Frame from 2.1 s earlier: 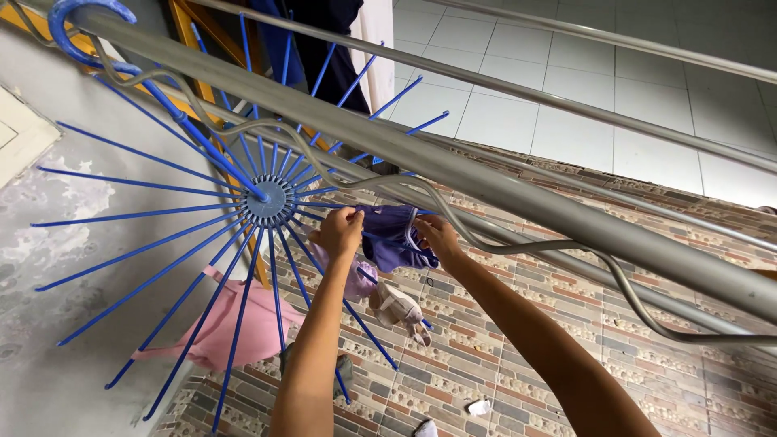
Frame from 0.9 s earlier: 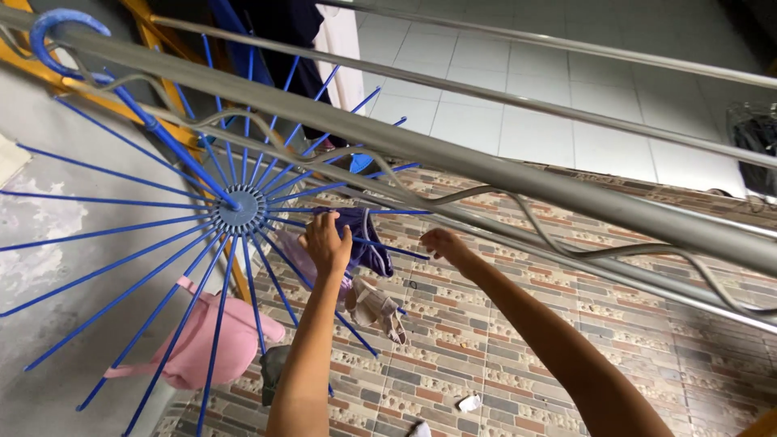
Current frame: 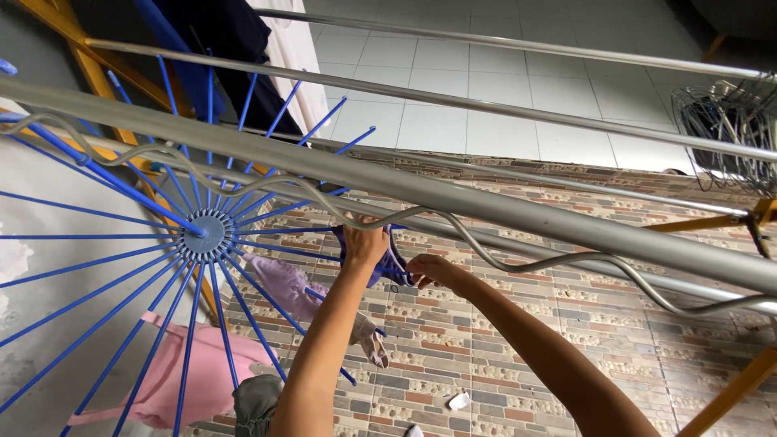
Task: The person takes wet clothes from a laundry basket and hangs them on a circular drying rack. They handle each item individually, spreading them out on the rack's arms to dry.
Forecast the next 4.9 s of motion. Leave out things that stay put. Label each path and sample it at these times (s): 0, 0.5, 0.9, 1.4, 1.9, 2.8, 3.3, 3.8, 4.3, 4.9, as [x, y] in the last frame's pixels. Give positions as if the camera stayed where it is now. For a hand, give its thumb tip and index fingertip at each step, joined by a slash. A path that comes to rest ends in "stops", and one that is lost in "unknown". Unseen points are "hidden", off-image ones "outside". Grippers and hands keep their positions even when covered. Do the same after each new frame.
purple underwear with white trim: [384, 257] [341, 251] [341, 251] [341, 251] hidden hidden hidden hidden hidden hidden
left hand: [378, 229]/[381, 227] [428, 253]/[425, 236] [628, 342]/[624, 335] outside outside outside outside outside outside outside
right hand: [409, 268]/[406, 268] [494, 267]/[492, 260] [715, 377]/[705, 366] outside outside outside outside outside outside outside

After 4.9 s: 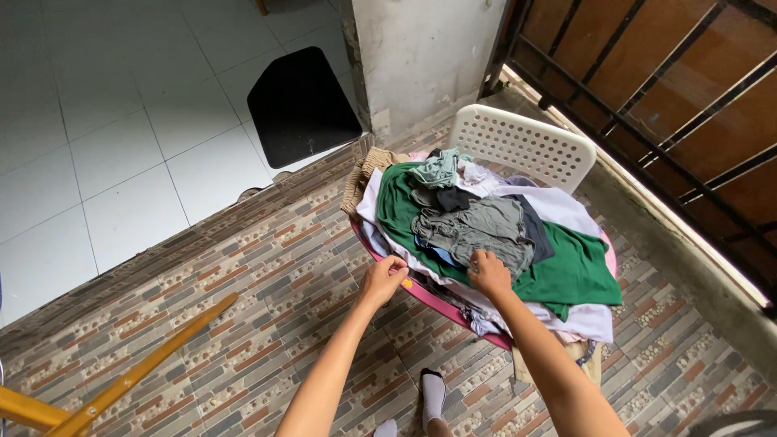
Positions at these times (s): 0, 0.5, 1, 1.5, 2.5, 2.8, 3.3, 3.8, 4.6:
gray ruffled garment: [476, 228] [471, 216] [475, 202] [431, 225] [414, 247] [414, 248] [406, 257] [376, 237] [383, 291]
left hand: [406, 272]/[406, 266] [409, 250]/[408, 245] [442, 244]/[429, 224] [382, 214]/[390, 204] [389, 266]/[384, 283] [370, 279]/[360, 279] [326, 245]/[323, 243] [297, 203]/[275, 184] [286, 261]/[284, 252]
right hand: [469, 271]/[474, 261] [475, 228]/[480, 231] [499, 164]/[497, 166] [472, 222]/[472, 219] [402, 197]/[404, 191] [447, 190]/[443, 177] [447, 256]/[456, 229] [426, 167]/[440, 160] [398, 219]/[406, 197]

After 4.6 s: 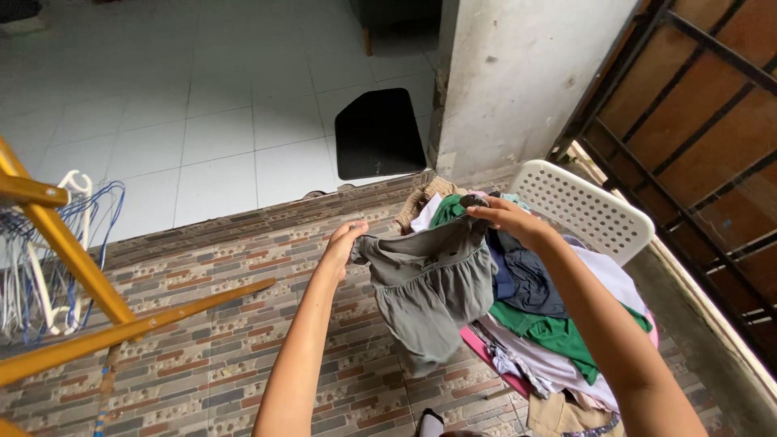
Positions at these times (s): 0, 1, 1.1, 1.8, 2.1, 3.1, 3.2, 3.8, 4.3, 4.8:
gray ruffled garment: [427, 285] outside outside outside outside outside hidden hidden hidden hidden
left hand: [362, 227]/[360, 222] outside outside outside unknown
right hand: [467, 209]/[474, 200] outside outside outside outside outside unknown

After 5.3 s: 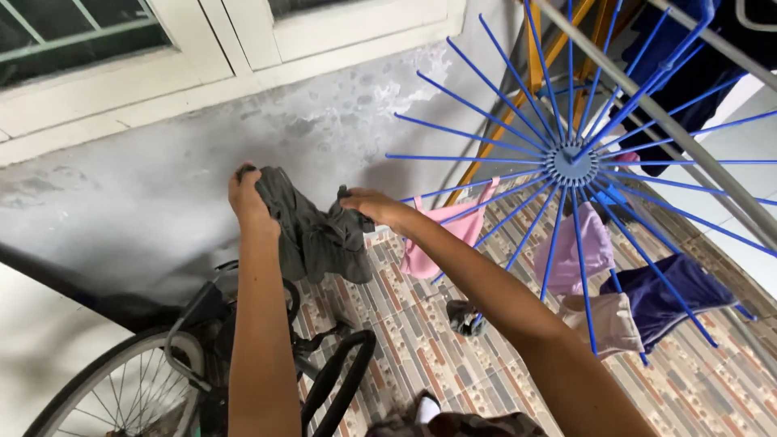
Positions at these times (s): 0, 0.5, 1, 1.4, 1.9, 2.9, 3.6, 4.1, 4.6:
gray ruffled garment: [316, 233] [319, 165] [316, 120] [380, 113] [442, 139] [451, 143] [468, 173] hidden hidden
left hand: [257, 173]/[247, 167] [267, 115]/[256, 108] [276, 89]/[270, 76] [351, 78]/[352, 68] [413, 122]/[415, 116] [408, 116]/[405, 114] [586, 209]/[586, 203] outside outside
right hand: [339, 198]/[347, 192] [348, 132]/[357, 134] [371, 91]/[380, 97] [449, 105]/[457, 114] [512, 136]/[522, 143] [531, 150]/[538, 147] [707, 288]/[709, 291] outside outside

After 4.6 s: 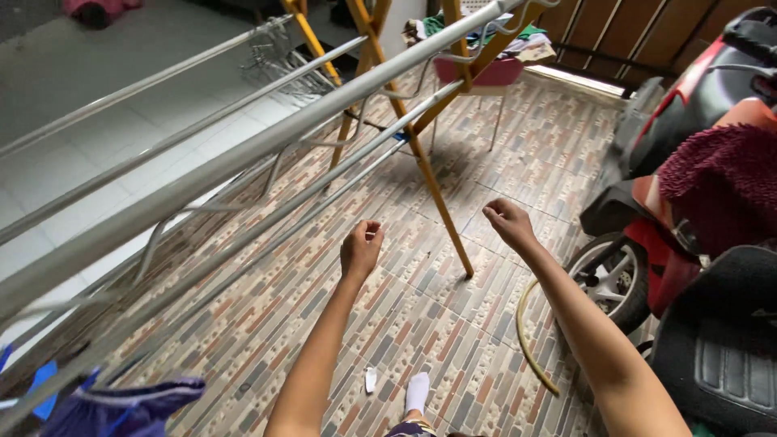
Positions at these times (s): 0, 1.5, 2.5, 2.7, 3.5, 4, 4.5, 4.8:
navy boxer shorts: [467, 33] [467, 33] [467, 33] [467, 33] [467, 33] [467, 33] [482, 24] [488, 10]
left hand: [381, 233]/[378, 228] [538, 75]/[533, 75] [511, 29]/[506, 31] [516, 10]/[511, 13] outside/[498, 4] [493, 4]/[486, 9] outside outside
right hand: [485, 210]/[485, 209] [590, 71]/[588, 74] [548, 25]/[545, 26] [548, 9]/[545, 11] outside outside outside outside

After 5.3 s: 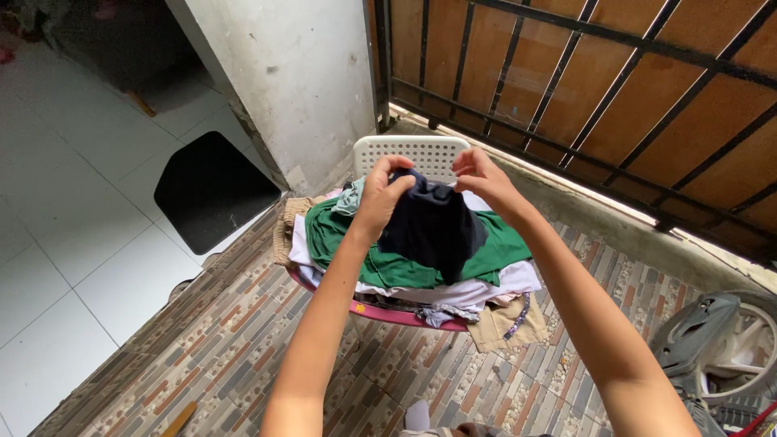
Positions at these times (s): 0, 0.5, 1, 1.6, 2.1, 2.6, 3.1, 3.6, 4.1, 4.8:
navy boxer shorts: [431, 225] [421, 323] [411, 343] [373, 304] outside [381, 424] outside outside outside hidden
left hand: [413, 178]/[411, 164] [437, 288]/[430, 262] [372, 424]/[361, 414] outside outside outside outside outside outside unknown
right hand: [454, 182]/[451, 163] [448, 287]/[445, 283] [514, 413]/[513, 372] [489, 292]/[492, 268] [465, 406]/[442, 409] outside outside outside unknown

